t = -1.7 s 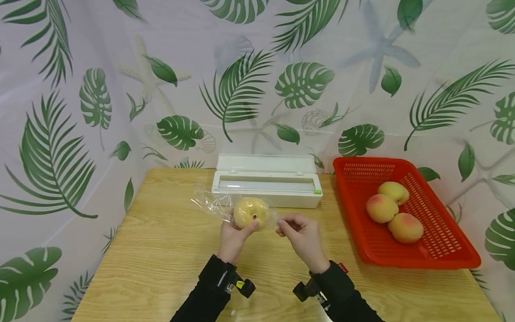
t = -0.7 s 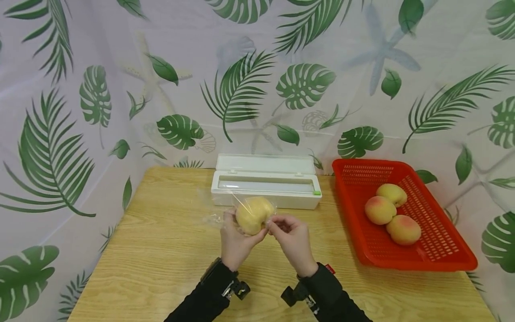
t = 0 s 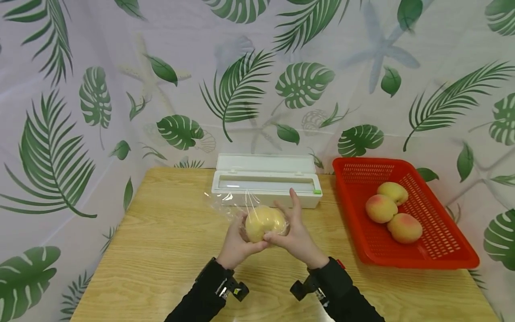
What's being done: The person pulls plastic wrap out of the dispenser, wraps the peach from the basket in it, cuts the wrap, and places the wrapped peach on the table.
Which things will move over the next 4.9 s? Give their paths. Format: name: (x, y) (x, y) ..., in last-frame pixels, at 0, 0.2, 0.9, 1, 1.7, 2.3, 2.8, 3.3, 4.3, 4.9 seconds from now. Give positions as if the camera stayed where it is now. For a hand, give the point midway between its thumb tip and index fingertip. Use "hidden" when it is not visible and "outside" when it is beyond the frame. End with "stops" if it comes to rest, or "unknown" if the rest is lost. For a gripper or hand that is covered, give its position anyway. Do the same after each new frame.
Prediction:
yellow-pink peach: (265, 224) (266, 227) (259, 221) (262, 222) (260, 227) (255, 228) (253, 225) (260, 236) (255, 229) (260, 207)
clear plastic wrap sheet: (251, 214) (254, 215) (246, 210) (249, 214) (246, 214) (244, 216) (242, 214) (253, 225) (243, 217) (258, 201)
left hand: (271, 221) (274, 222) (270, 213) (271, 214) (272, 216) (270, 217) (271, 217) (273, 222) (267, 220) (244, 202)
right hand: (284, 206) (284, 209) (281, 210) (274, 213) (272, 218) (266, 226) (263, 227) (266, 235) (269, 225) (279, 213)

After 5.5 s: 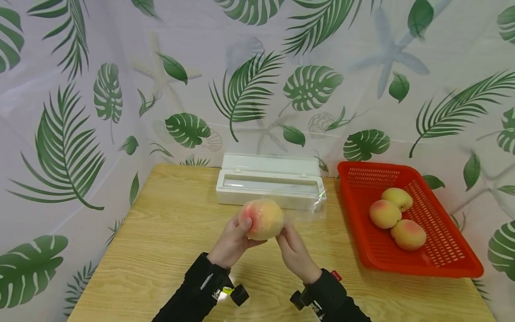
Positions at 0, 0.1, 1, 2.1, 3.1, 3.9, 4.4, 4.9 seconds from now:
yellow-pink peach: (262, 219) (260, 220) (245, 216) (247, 217) (253, 218) (261, 225) stops
clear plastic wrap sheet: (278, 215) (278, 209) (265, 213) (268, 215) (269, 218) (266, 226) stops
left hand: (266, 207) (266, 207) (253, 207) (256, 207) (261, 208) (266, 215) stops
right hand: (279, 216) (279, 217) (309, 206) (308, 203) (307, 205) (289, 208) (284, 210) (279, 212)

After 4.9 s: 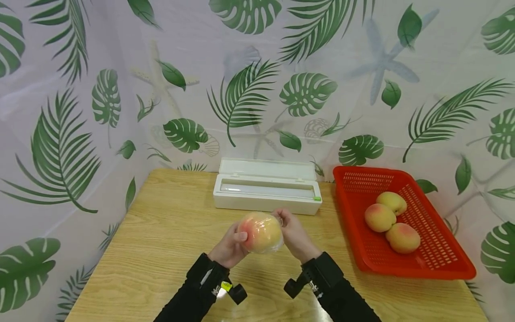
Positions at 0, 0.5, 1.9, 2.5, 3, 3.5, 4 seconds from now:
yellow-pink peach: (259, 232) (251, 220) (260, 236) (264, 238) (265, 236) (252, 217) (256, 219)
clear plastic wrap sheet: (262, 233) (251, 220) (260, 236) (264, 238) (265, 236) (252, 217) (256, 219)
left hand: (263, 222) (259, 211) (269, 229) (273, 231) (273, 228) (262, 213) (267, 214)
right hand: (276, 216) (281, 208) (269, 230) (272, 232) (274, 225) (276, 219) (271, 221)

